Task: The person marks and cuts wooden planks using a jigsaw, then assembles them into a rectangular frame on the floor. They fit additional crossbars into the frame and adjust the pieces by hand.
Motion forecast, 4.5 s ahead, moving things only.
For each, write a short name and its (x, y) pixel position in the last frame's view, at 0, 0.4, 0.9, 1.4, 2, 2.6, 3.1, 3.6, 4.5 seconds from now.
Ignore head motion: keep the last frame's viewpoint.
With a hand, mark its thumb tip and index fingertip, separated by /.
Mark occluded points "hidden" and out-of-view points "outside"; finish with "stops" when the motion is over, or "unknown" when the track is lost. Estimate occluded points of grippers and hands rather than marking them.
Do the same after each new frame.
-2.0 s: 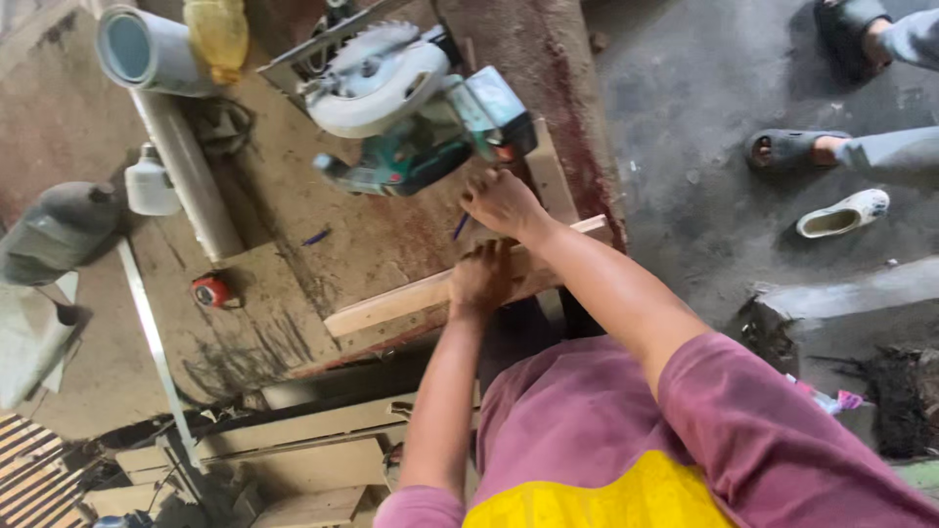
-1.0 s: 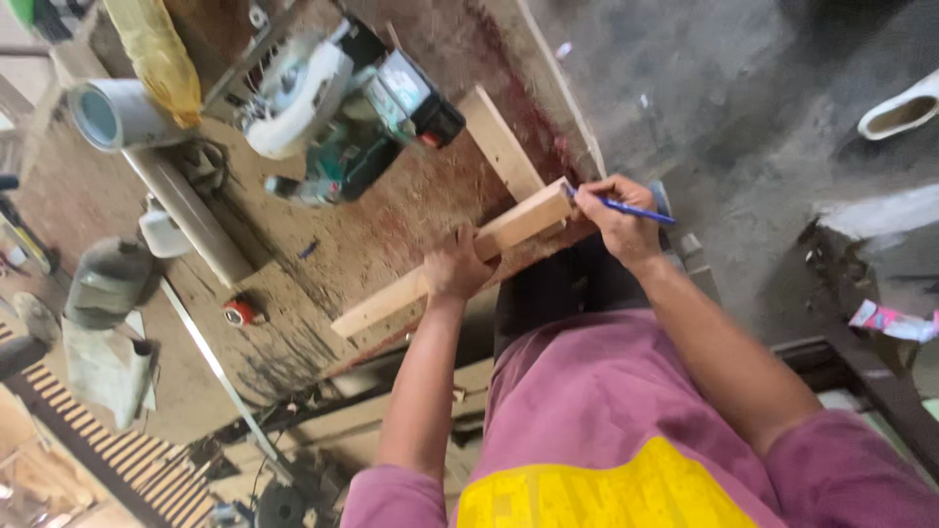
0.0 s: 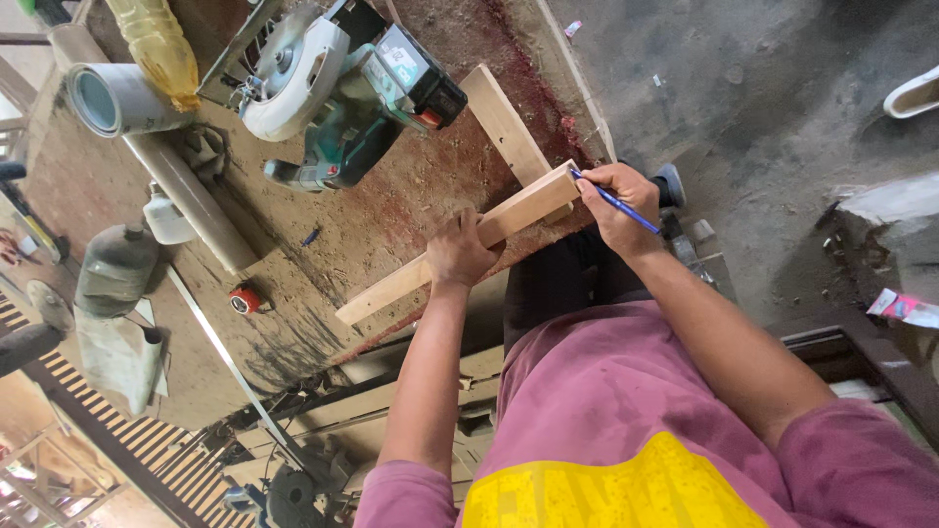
blue pen: (616, 202) (616, 207) (628, 191) (607, 182) (607, 185) (607, 182) (608, 185) (617, 182) (608, 185)
narrow wooden plank: hidden hidden hidden (474, 232) (455, 240) stops
narrow wooden plank: (456, 243) (458, 242) (459, 241) (419, 227) (379, 210) stops
left hand: (500, 232)/(478, 213) (501, 236)/(477, 214) (506, 236)/(472, 203) (469, 208)/(436, 187) (521, 236)/(475, 197) (515, 220)/(478, 207) (509, 225)/(480, 211) (513, 226)/(479, 208) (449, 159)/(462, 168)
right hand: (583, 180)/(587, 175) (588, 188)/(594, 190) (595, 189)/(600, 157) (570, 185)/(570, 153) (572, 185)/(569, 149) (575, 184)/(572, 147) stops

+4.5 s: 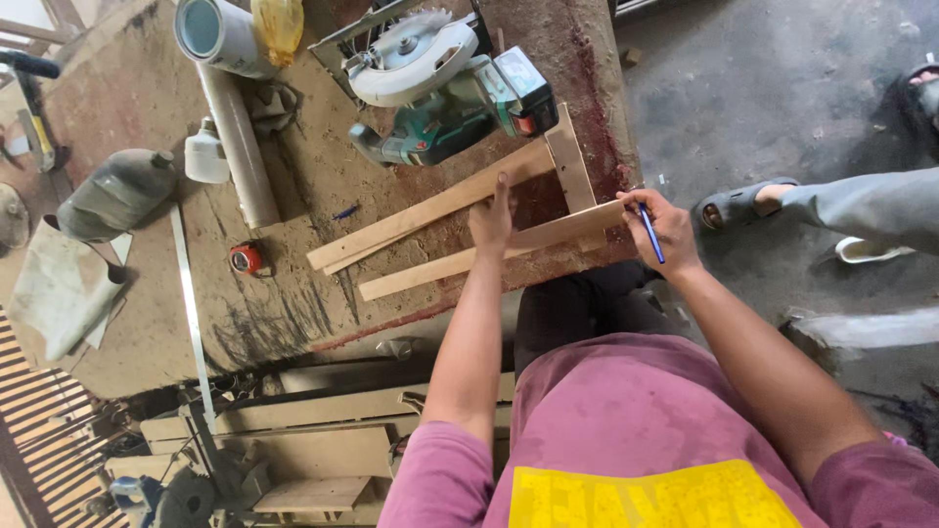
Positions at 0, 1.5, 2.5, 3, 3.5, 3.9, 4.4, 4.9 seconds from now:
blue pen: (648, 230) (665, 220) (668, 213) (676, 216) (639, 219) (574, 215) (411, 190) (276, 170)
narrow wooden plank: (496, 251) (488, 245) (481, 242) (476, 236) (474, 235) (429, 231) (443, 218) (424, 234)
narrow wooden plank: (433, 207) (355, 233) stops
left hand: (506, 179)/(509, 192) (524, 252)/(522, 219) (554, 248)/(520, 220) (563, 241)/(523, 223) (557, 234)/(523, 208) (507, 258)/(483, 225) (368, 255)/(381, 250) (455, 259)/(442, 225)
right hand: (626, 211)/(626, 198) (626, 216)/(631, 208) (623, 216)/(633, 202) (627, 212)/(636, 195) (619, 216)/(614, 185) (581, 208)/(573, 197) (382, 226)/(354, 202) (424, 140)/(419, 129)

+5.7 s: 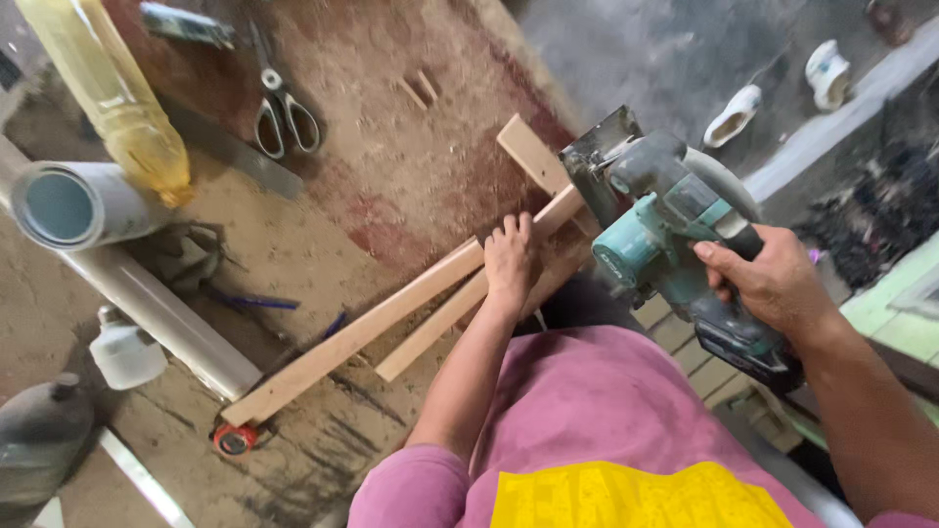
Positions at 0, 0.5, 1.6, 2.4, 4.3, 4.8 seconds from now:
teal cordless circular saw: (682, 235) (672, 224) (680, 214) (694, 218) (671, 226) (672, 215)
left hand: (527, 244)/(519, 221) (558, 235)/(530, 222) (564, 211)/(527, 211) unknown
right hand: (700, 248)/(707, 266) (687, 240)/(688, 247) (701, 231)/(706, 240) (720, 237)/(724, 249) (702, 246)/(702, 255) (712, 228)/(711, 242)

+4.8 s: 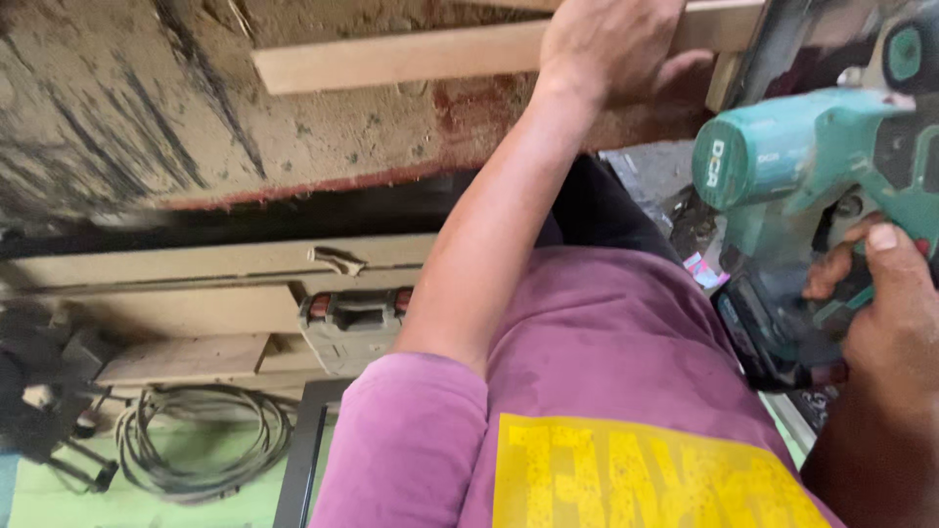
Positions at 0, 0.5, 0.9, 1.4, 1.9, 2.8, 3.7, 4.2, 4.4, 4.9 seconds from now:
teal cordless circular saw: (829, 183) (836, 179) (842, 170) (868, 157) (856, 146) (932, 92) outside outside outside outside
narrow wooden plank: hidden hidden (544, 49) (548, 51) (547, 52) (542, 53) (644, 63) (683, 81) (618, 50) (355, 102)
right hand: (882, 242)/(847, 255) (895, 234)/(858, 243) (894, 223)/(854, 228) (895, 217)/(861, 225) (896, 207)/(861, 218) outside/(929, 231) (918, 295)/(896, 296) outside outside outside

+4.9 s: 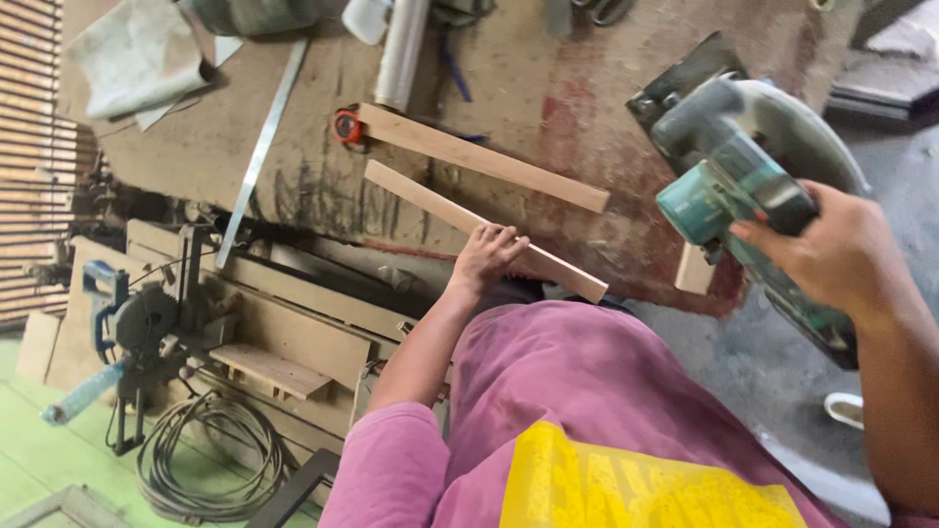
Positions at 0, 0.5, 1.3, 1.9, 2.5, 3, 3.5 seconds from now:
teal cordless circular saw: (748, 176) (600, 65) (588, 81) (556, 100) stops
red tape measure: (349, 128) (349, 128) (355, 131) (402, 185) (421, 193) (338, 204) (469, 266)
narrow wooden plank: (484, 229) (478, 194) stops
left hand: (513, 254)/(528, 237) (505, 218)/(518, 197) (377, 138)/(356, 118) (396, 208)/(384, 179) (427, 202)/(408, 183) (340, 213)/(339, 194) (463, 278)/(475, 254)
right hand: (739, 230)/(770, 214) (600, 142)/(612, 106) (581, 173)/(592, 131) (473, 226)/(482, 175) (500, 253)/(487, 224) (442, 238)/(452, 212) (503, 274)/(502, 274)

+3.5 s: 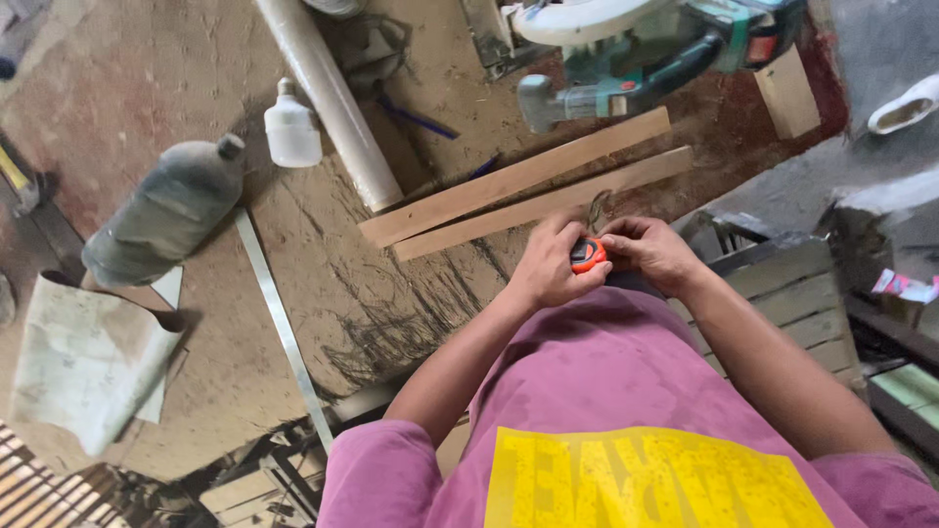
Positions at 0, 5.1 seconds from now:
left hand: (606, 269)/(588, 239) (361, 217)/(359, 212)

